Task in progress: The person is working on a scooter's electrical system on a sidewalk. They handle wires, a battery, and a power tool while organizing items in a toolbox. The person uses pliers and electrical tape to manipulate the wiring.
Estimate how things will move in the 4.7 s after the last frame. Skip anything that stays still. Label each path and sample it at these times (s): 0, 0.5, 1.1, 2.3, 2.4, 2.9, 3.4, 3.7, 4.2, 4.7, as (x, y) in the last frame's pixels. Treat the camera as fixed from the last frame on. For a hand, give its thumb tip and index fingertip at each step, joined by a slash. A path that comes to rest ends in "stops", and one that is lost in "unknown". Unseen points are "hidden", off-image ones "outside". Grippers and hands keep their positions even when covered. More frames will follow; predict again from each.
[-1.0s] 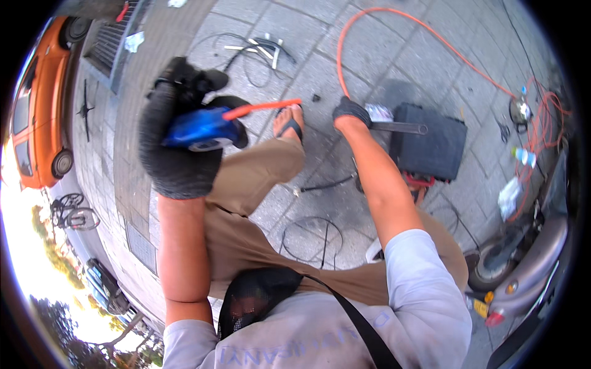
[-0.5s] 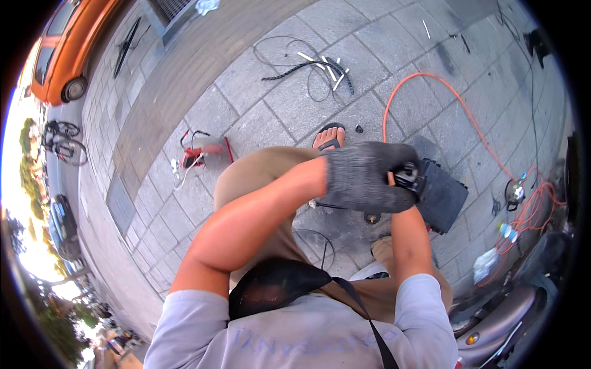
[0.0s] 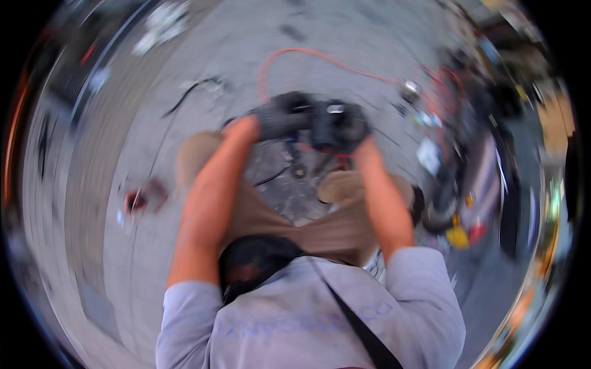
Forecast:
blue tool with orange nozzle: (275, 117) (302, 142) (331, 185) (292, 134) (299, 125) outside (363, 11) (367, 34) (387, 78) (390, 78)
adjustable wrench: (323, 152) (340, 172) (350, 164) (299, 125) (305, 116) (356, 8) (364, 11) (357, 29) (366, 73) (368, 76)
left hand: (317, 121)/(315, 115) (317, 116)/(325, 113) (357, 175)/(349, 170) (297, 116)/(298, 120) (301, 109)/(305, 114) outside (355, 2)/(356, 8) (363, 26)/(360, 37) (381, 75)/(377, 83) (387, 79)/(384, 85)
right hand: (333, 117)/(328, 113) (351, 128)/(346, 128) (394, 138)/(387, 140) (347, 132)/(343, 132) (347, 129)/(342, 132) (411, 135)/(408, 139) (421, 111)/(420, 119) (404, 74)/(404, 81) (367, 75)/(368, 79) (360, 85)/(360, 88)

